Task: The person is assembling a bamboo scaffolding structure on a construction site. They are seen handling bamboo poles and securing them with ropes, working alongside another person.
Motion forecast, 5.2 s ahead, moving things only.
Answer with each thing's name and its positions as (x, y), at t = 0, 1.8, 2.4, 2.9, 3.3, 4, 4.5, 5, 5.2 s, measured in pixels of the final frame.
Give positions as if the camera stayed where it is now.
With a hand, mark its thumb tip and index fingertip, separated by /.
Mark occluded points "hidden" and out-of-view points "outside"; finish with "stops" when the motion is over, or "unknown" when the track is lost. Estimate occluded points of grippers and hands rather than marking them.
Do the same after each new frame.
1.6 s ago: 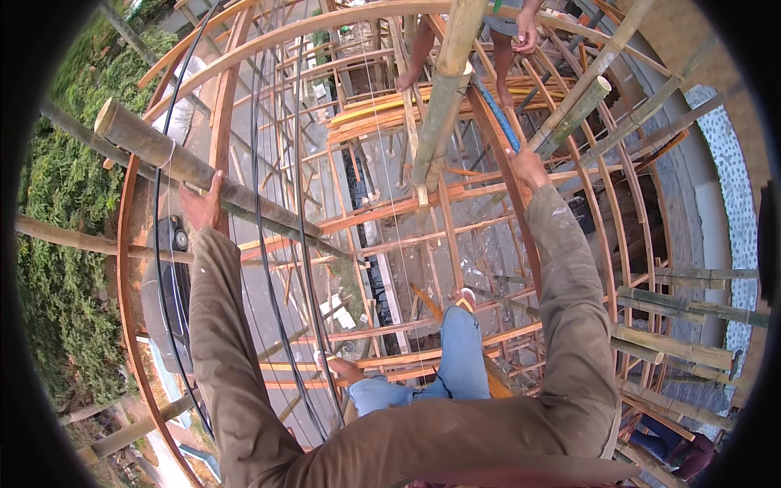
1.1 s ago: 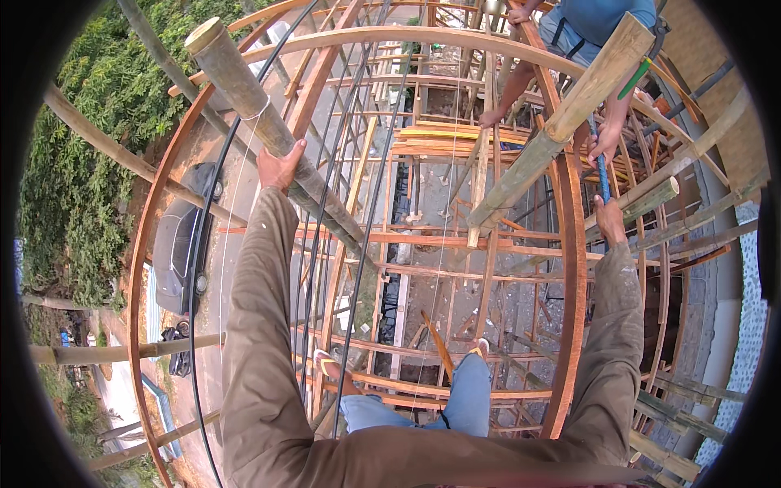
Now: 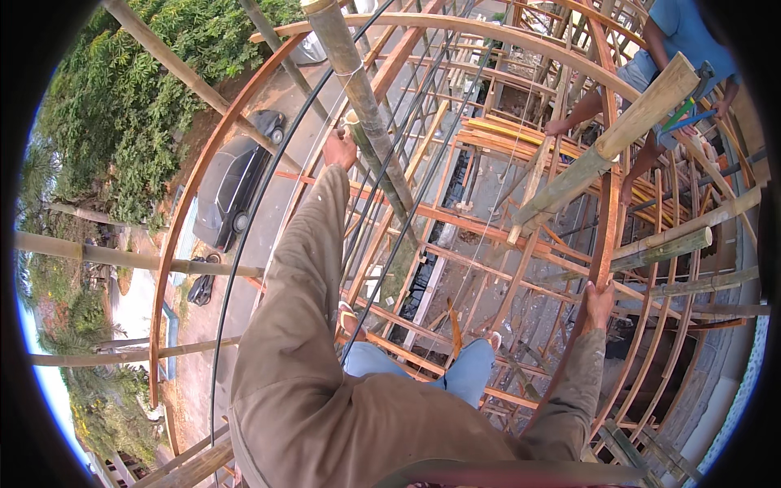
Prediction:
blue rebar crowbar: (683, 121) (683, 121) (683, 121) (683, 121) (683, 121) (683, 121) (578, 15) (563, 28) (584, 39)
left hand: (351, 134)/(343, 132) (343, 118)/(338, 122) (344, 119)/(338, 125) (344, 124)/(340, 129) (344, 126)/(341, 131) (351, 124)/(347, 129) (357, 121)/(349, 125) (353, 117)/(345, 120) (337, 136)/(328, 136)
right hand: (590, 284)/(610, 279) (592, 290)/(595, 300) (585, 298)/(598, 305) (583, 301)/(598, 308) (582, 306)/(596, 314) (551, 209)/(558, 217) outside/(561, 2) (548, 3)/(555, 9) (540, 18)/(542, 30)

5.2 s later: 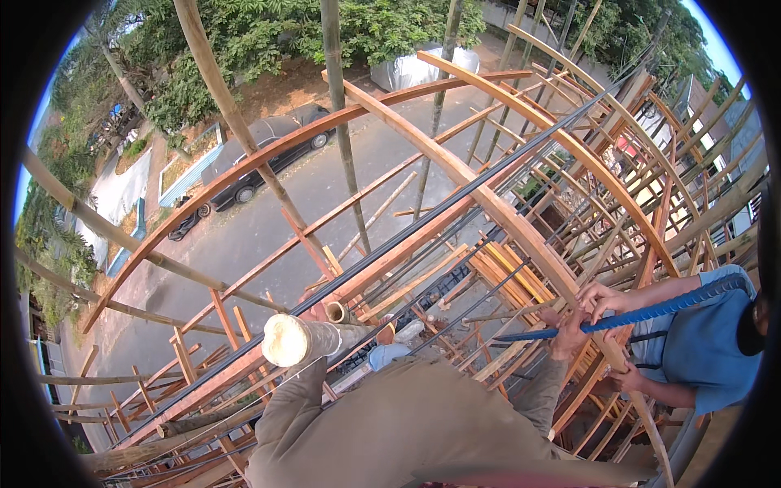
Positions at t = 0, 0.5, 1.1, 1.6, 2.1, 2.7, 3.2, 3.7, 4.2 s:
blue rebar crowbar: (616, 321) (624, 267) (322, 279) (362, 340) (378, 325) (409, 303) (413, 296) stops
left hand: (319, 300)/(311, 292) (417, 357)/(412, 344) (359, 371)/(394, 310) (316, 400)/(337, 369) (347, 387)/(365, 376) (361, 377)/(362, 391) (369, 358)/(370, 373) (374, 368)/(374, 382) (379, 357)/(381, 373)
right hand: (588, 306)/(578, 319) (564, 304)/(562, 321) (449, 329)/(457, 326) (411, 313)/(424, 306) (404, 306)/(401, 298) (418, 295)/(411, 290) (423, 280)/(419, 277) (426, 286)/(418, 283) (431, 276)/(419, 268)

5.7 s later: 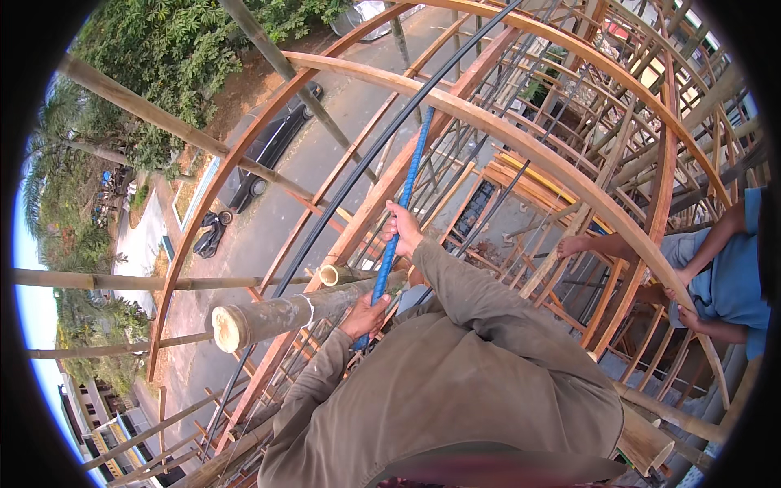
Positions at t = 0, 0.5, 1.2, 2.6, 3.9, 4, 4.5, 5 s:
blue rebar crowbar: (399, 220) (403, 222) (404, 214) (405, 261) (423, 35) (441, 29) (607, 45) (554, 14)
left hand: (390, 295)/(388, 305) (396, 296)/(394, 303) (398, 302)/(395, 308) (360, 343)/(351, 336) (525, 174)/(506, 188) (538, 183)/(516, 192) (499, 170)/(485, 149) (414, 184)/(389, 174)
right hand: (389, 200)/(394, 213) (396, 212)/(397, 224) (393, 213)/(398, 223) (378, 267)/(384, 283) (488, 246)/(500, 224) (491, 242)/(501, 225) (559, 233)/(550, 235) (561, 198)/(560, 223)

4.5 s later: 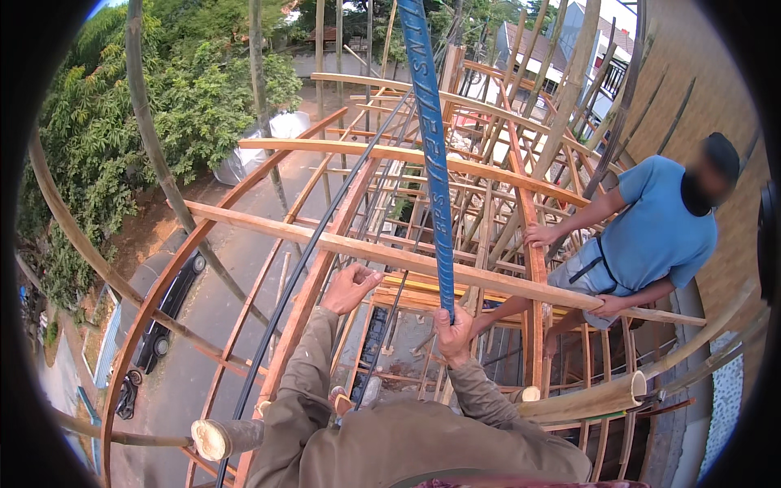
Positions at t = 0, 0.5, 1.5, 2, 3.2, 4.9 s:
blue rebar crowbar: (436, 165) (397, 152) (271, 146) (225, 168) (218, 186) hidden
left hand: (381, 286)/(366, 274) (316, 320)/(292, 316) (317, 319)/(300, 318) (318, 320)/(305, 318) (311, 323)/(306, 320) (306, 320)/(289, 317)
right hand: (438, 311)/(434, 317) (431, 288)/(440, 306) (329, 155)/(347, 162) (264, 159)/(282, 154) (247, 174)/(258, 164) unknown

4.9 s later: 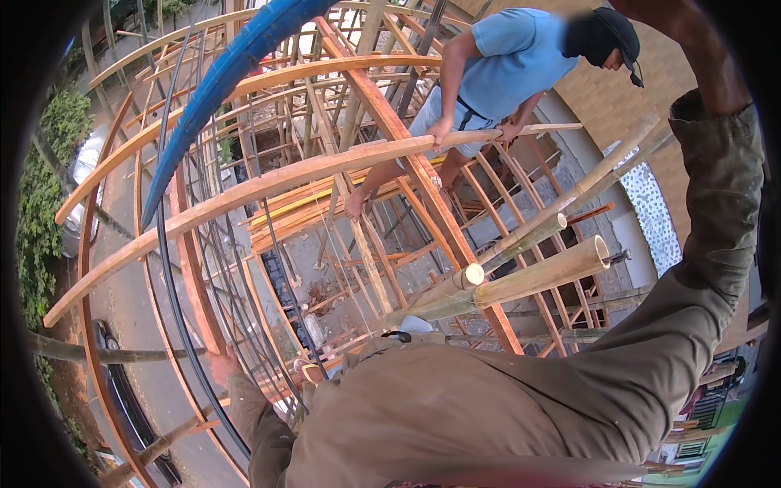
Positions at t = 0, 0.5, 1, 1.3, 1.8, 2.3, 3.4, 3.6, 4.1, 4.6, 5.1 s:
blue rebar crowbar: hidden (744, 167) (683, 315) (667, 304) (615, 298) (519, 182) (543, 266) (524, 274) (527, 296) (548, 331) (551, 320)
left hand: (228, 346)/(213, 357) (227, 344)/(209, 353) (229, 345)/(212, 357) (224, 329)/(199, 340) (486, 269)/(472, 226) (553, 259)/(521, 257) (454, 316)/(450, 317) (442, 325)/(434, 329) (431, 339)/(422, 341) (410, 329)/(400, 320) (371, 303)/(366, 300)

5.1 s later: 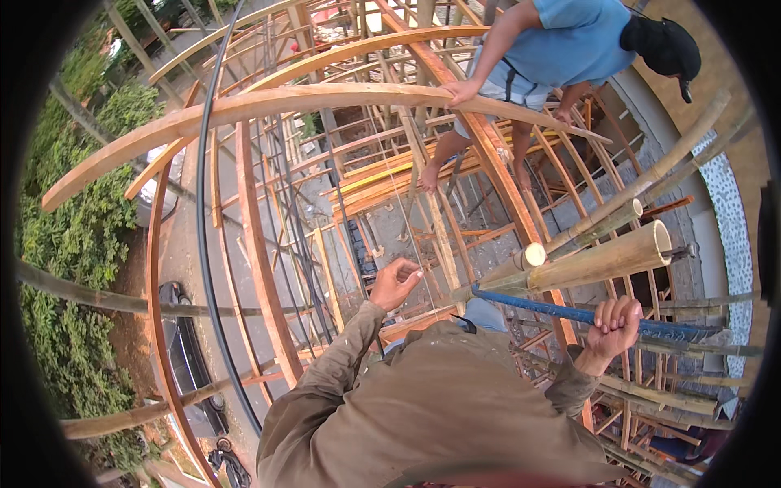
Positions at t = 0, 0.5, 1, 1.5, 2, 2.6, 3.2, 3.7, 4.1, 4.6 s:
blue rebar crowbar: (598, 320) (586, 313) (586, 305) stops
thick black cable: (201, 226) (201, 226) (219, 266) (194, 258) (155, 247) (96, 252) (87, 255) (81, 254) (79, 259) (84, 254)
left hand: (417, 274)/(413, 271) (246, 224)/(230, 226) (208, 262)/(206, 248) (183, 256)/(183, 240) (142, 250)/(146, 232) (85, 245)/(93, 230) (74, 246)/(84, 232) (72, 242)/(82, 228) (68, 240)/(81, 226) (74, 240)/(92, 231)
right hand: (640, 305)/(623, 325) (627, 288)/(613, 308) (622, 278)/(609, 299) (617, 273)/(606, 293) (614, 273)/(603, 294) stops

